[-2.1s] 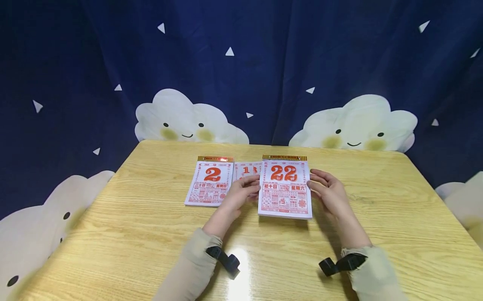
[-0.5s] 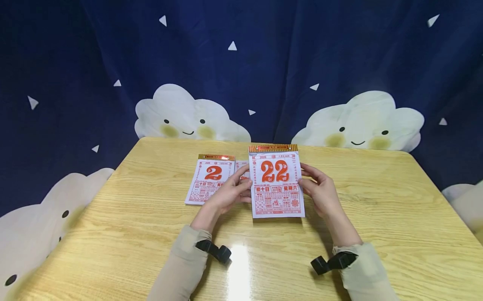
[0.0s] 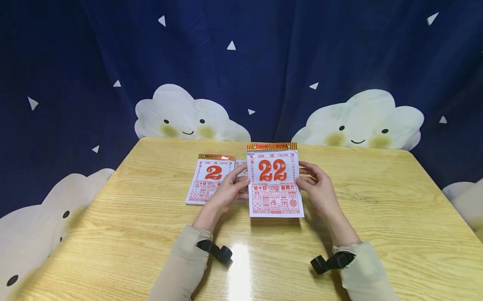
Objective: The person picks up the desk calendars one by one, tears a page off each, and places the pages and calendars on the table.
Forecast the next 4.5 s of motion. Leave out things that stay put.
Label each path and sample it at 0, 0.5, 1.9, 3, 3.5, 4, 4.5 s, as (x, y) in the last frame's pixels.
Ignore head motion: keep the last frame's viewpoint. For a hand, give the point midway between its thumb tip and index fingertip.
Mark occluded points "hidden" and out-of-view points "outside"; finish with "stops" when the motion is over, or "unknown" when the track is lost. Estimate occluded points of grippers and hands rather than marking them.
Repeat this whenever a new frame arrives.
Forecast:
right hand: (300, 170) (297, 169) (263, 209) (266, 207) (270, 204) (268, 201) (271, 192)

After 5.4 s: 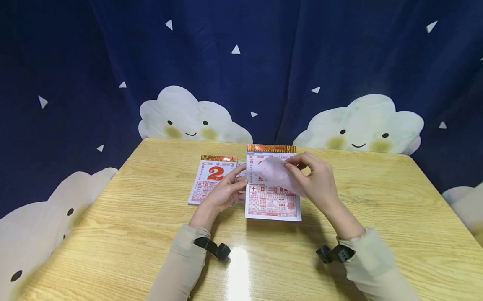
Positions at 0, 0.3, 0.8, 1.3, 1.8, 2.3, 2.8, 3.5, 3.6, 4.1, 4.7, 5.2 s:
red and white tear-off calendar: (272, 183) (271, 183) (272, 186) (272, 188) (272, 190) (273, 191) (273, 190) (276, 195) (276, 195) (276, 196) (268, 188) (269, 188)
calendar page with red number 22: (275, 173) (277, 170) (282, 166) (288, 159) (292, 154) (295, 152) (295, 153) (299, 148) (299, 146) (300, 145) (311, 132) (317, 132)
left hand: (251, 172) (251, 171) (253, 173) (253, 174) (254, 176) (255, 176) (255, 175) (258, 179) (258, 179) (258, 178) (250, 175) (250, 175)
right hand: (288, 164) (292, 158) (293, 149) (298, 139) (307, 128) (313, 125) (314, 128) (310, 116) (308, 114) (311, 114) (331, 111) (340, 111)

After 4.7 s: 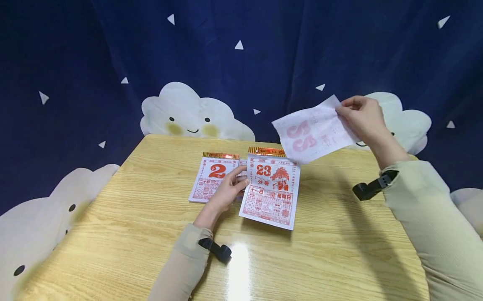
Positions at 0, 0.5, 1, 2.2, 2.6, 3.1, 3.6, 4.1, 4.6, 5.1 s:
red and white tear-off calendar: (270, 187) (271, 187) (272, 186) (273, 183) (275, 182) (278, 181) (281, 183) (284, 185) (286, 185) (290, 184)
calendar page with red number 22: (315, 130) (321, 131) (333, 128) (355, 139) (352, 142) (349, 147) (342, 161) (331, 172) (329, 175) (330, 177)
left hand: (252, 174) (252, 174) (253, 173) (253, 174) (255, 174) (259, 173) (263, 175) (266, 175) (268, 175) (271, 177)
right hand: (336, 109) (345, 110) (359, 110) (373, 119) (373, 122) (366, 129) (352, 150) (341, 169) (334, 183) (333, 190)

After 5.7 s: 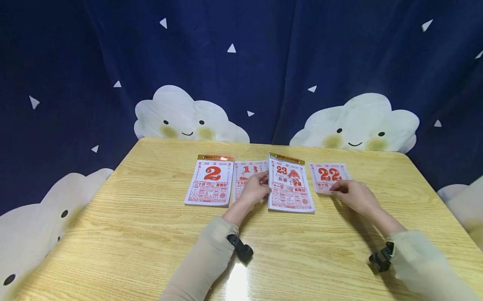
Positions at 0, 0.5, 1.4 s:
calendar page with red number 22: (331, 178) (337, 180) (339, 183)
left hand: (271, 181) (276, 182) (281, 183)
right hand: (334, 192) (340, 195) (341, 200)

